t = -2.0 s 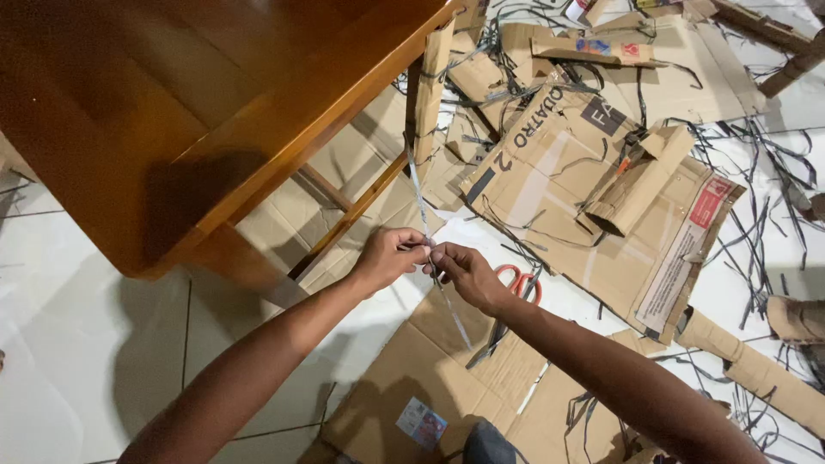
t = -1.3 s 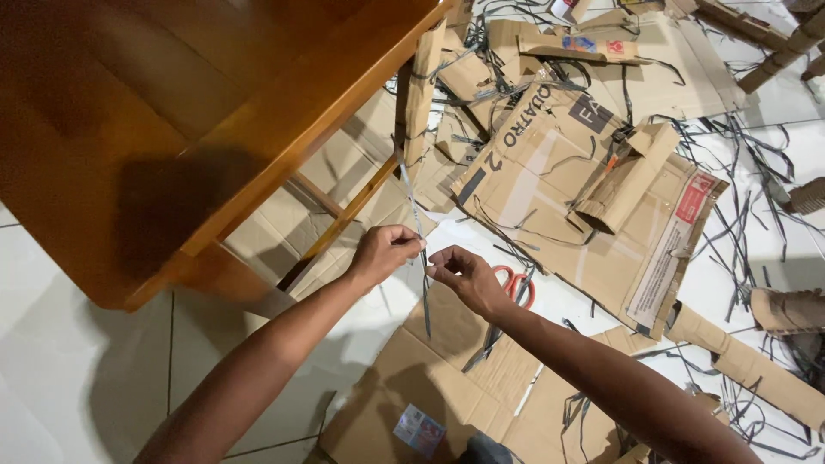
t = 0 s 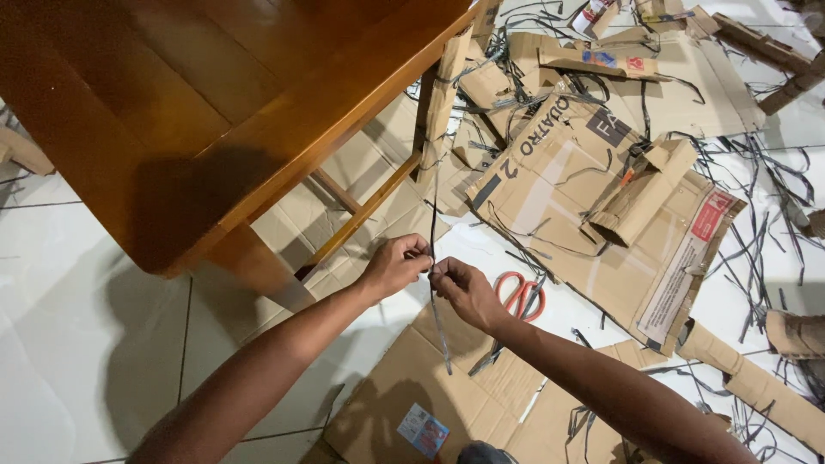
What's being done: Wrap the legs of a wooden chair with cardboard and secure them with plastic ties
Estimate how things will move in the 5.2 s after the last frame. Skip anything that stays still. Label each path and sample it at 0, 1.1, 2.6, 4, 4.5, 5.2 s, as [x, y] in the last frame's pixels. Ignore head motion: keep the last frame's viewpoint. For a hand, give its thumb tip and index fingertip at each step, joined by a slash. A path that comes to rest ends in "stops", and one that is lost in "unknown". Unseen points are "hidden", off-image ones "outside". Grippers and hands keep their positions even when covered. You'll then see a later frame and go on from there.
gray plastic tie strip: [432, 264] [437, 253] [386, 199] [404, 269] [410, 273] [426, 293]
left hand: [431, 262]/[430, 259] [429, 261]/[433, 266] [389, 219]/[387, 223] [391, 238]/[386, 244] [408, 270]/[406, 272] [403, 278]/[404, 270]
right hand: [436, 278]/[433, 282] [438, 258]/[440, 263] [515, 306]/[519, 299] [425, 309]/[424, 314] [418, 301]/[420, 285] [445, 310]/[446, 311]

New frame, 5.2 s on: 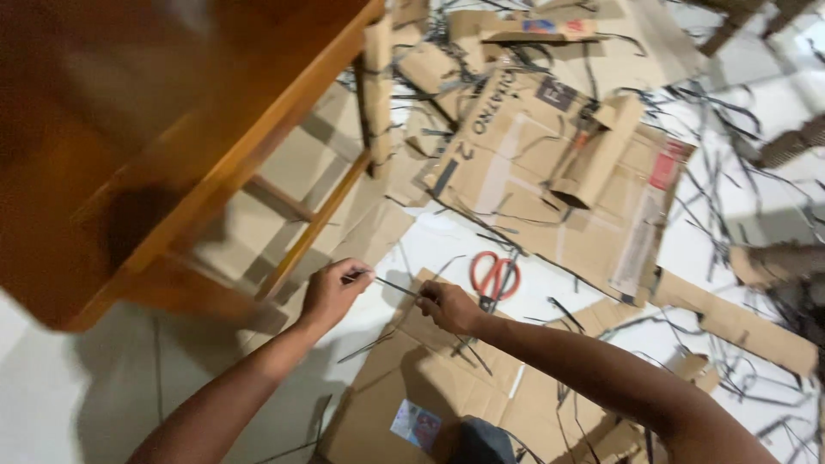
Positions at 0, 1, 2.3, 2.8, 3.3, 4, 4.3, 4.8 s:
gray plastic tie strip: [397, 287] [540, 333] [570, 324] hidden hidden hidden hidden hidden
long folded cardboard sleeve: [648, 420] [648, 420] [653, 428] [629, 314] [553, 271] [504, 281] [485, 274] [451, 235]
tangled bunch of dark plastic ties: [586, 412] [586, 412] [596, 435] [584, 354] [529, 296] [483, 283] [475, 283] [520, 299]
left hand: [370, 277]/[370, 269] [520, 303]/[523, 298] [555, 323]/[559, 320] [590, 306]/[588, 284] [556, 274]/[540, 249] [527, 263]/[513, 258] [518, 254]/[503, 237] [455, 198]/[450, 206]
right hand: [419, 301]/[421, 302] [574, 353]/[571, 355] [652, 398]/[653, 410] [660, 318]/[646, 320] [588, 272]/[576, 291] [526, 281]/[522, 258] [522, 288]/[520, 279] [610, 270]/[599, 279]

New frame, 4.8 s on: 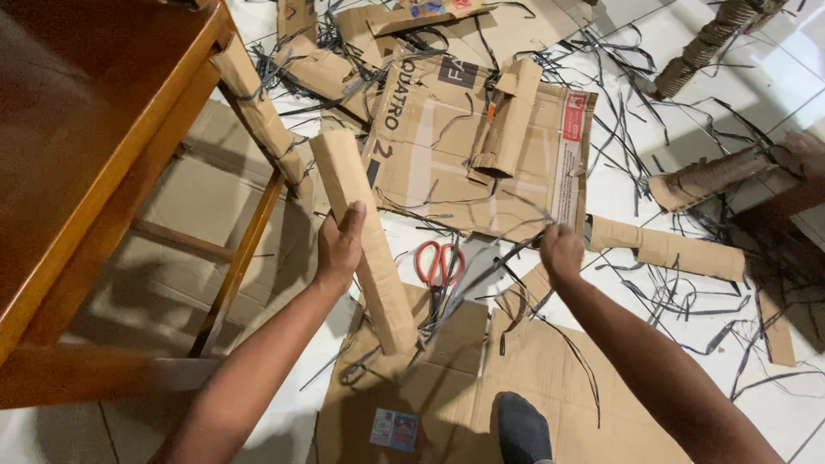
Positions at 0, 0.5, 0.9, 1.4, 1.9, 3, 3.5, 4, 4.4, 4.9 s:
long folded cardboard sleeve: [365, 242] [348, 248] [318, 242] [204, 375] [123, 377] [122, 373] [117, 372] [111, 378] [126, 367] [116, 374]
tangled bunch of dark plastic ties: [477, 277] [431, 293] [384, 372] stops
left hand: [359, 205]/[360, 213] [327, 214]/[352, 228] [294, 212]/[313, 230] [208, 379]/[208, 351] [89, 395]/[75, 388] [184, 338]/[105, 347] [147, 347]/[112, 329] [116, 365]/[105, 343] [188, 351]/[143, 340] [195, 362]/[144, 333]
right hand: [539, 231]/[532, 242] [443, 241]/[436, 225] [344, 292]/[338, 250] [239, 398]/[225, 362] [170, 385]/[185, 341] [167, 375]/[157, 330] [85, 418]/[131, 355] [92, 409]/[131, 366] [113, 408]/[123, 317] [71, 423]/[81, 368]

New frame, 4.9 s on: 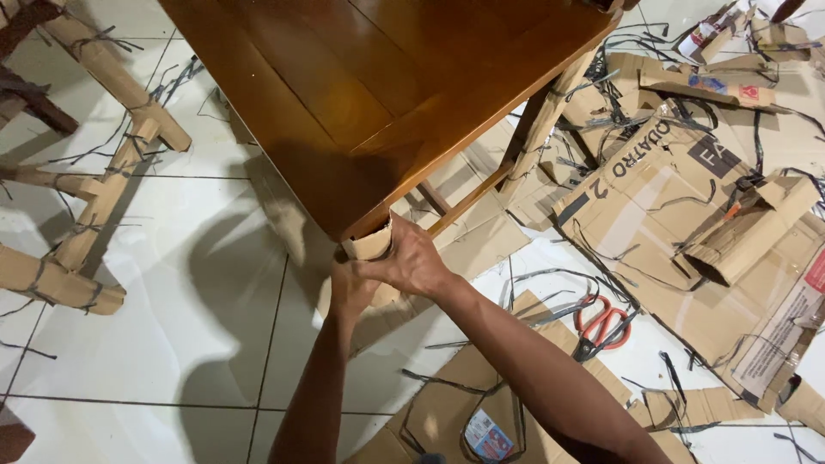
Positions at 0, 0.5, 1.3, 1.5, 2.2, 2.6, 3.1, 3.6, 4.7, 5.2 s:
gray plastic tie strip: hidden hidden [340, 263] [343, 267] [361, 270] [378, 268] [389, 263] [397, 262] [368, 264] [370, 262]
left hand: [400, 276]/[381, 232] [329, 247]/[328, 234] [316, 263]/[330, 258] [329, 272]/[342, 268] [352, 281]/[368, 280] [359, 274]/[378, 273] [383, 269]/[396, 273] [386, 267]/[401, 266] [382, 290]/[393, 289] [379, 284]/[372, 271]
right hand: [345, 268]/[363, 234] [348, 265]/[368, 235] [351, 260]/[377, 233] [352, 262]/[381, 225] [368, 273]/[393, 258] [390, 263]/[388, 244] [396, 250]/[390, 236] [412, 263]/[403, 267] [373, 267]/[378, 268] [379, 261]/[375, 266]

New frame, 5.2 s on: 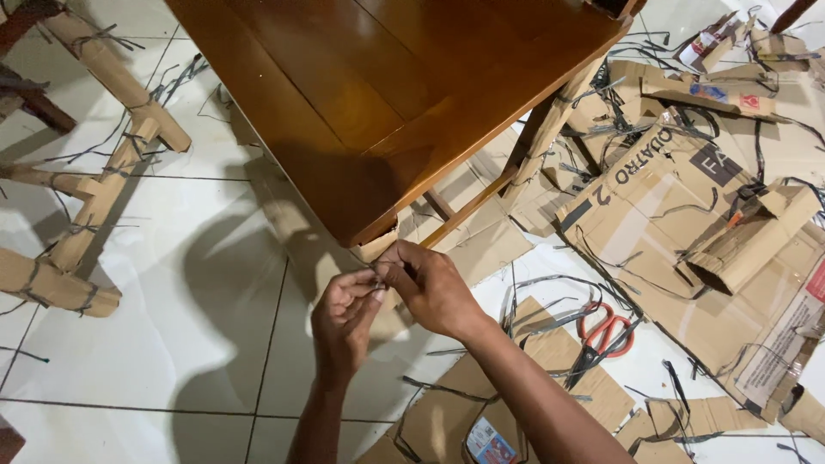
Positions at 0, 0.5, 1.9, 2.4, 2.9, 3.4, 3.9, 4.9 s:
gray plastic tie strip: [374, 269] [364, 273] [359, 267] [366, 269] [362, 275] [364, 264] [355, 265] [369, 262]
left hand: [382, 291]/[375, 277] [359, 276]/[361, 280] [360, 267]/[362, 268] [371, 291]/[372, 282] [336, 268]/[342, 277] [329, 269]/[343, 270] [329, 264]/[344, 275] [326, 254]/[342, 264]
right hand: [384, 268]/[379, 273] [371, 283]/[373, 284] [369, 277]/[372, 278] [374, 282]/[370, 278] [371, 280]/[371, 277] [394, 266]/[400, 273] [379, 283]/[375, 299] [414, 227]/[414, 247]

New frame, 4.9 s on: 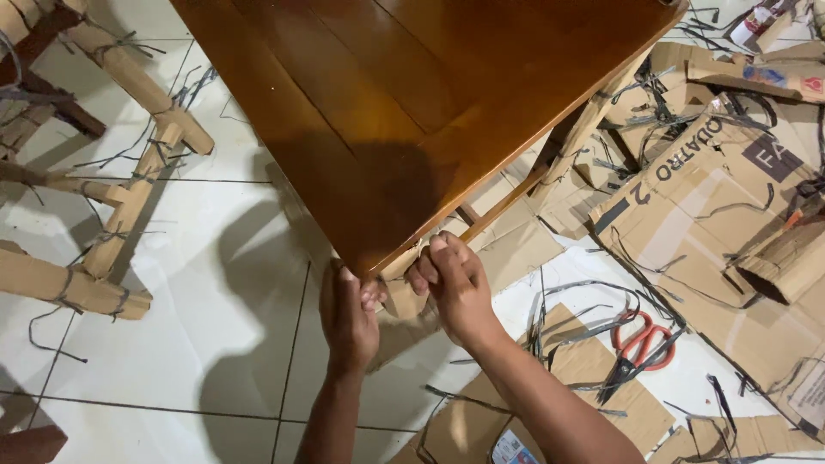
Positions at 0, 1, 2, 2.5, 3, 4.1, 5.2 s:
left hand: [344, 270]/[360, 279] [353, 269]/[368, 255] [383, 287]/[333, 279] [388, 283]/[352, 280] [383, 292]/[376, 285] [379, 293]/[370, 294] [365, 287]/[364, 287]
right hand: [436, 242]/[436, 263] [432, 254]/[429, 273] [426, 293]/[431, 270] [394, 306]/[403, 316] [394, 324]/[397, 326] [393, 303]/[400, 308] [407, 304]/[410, 306]

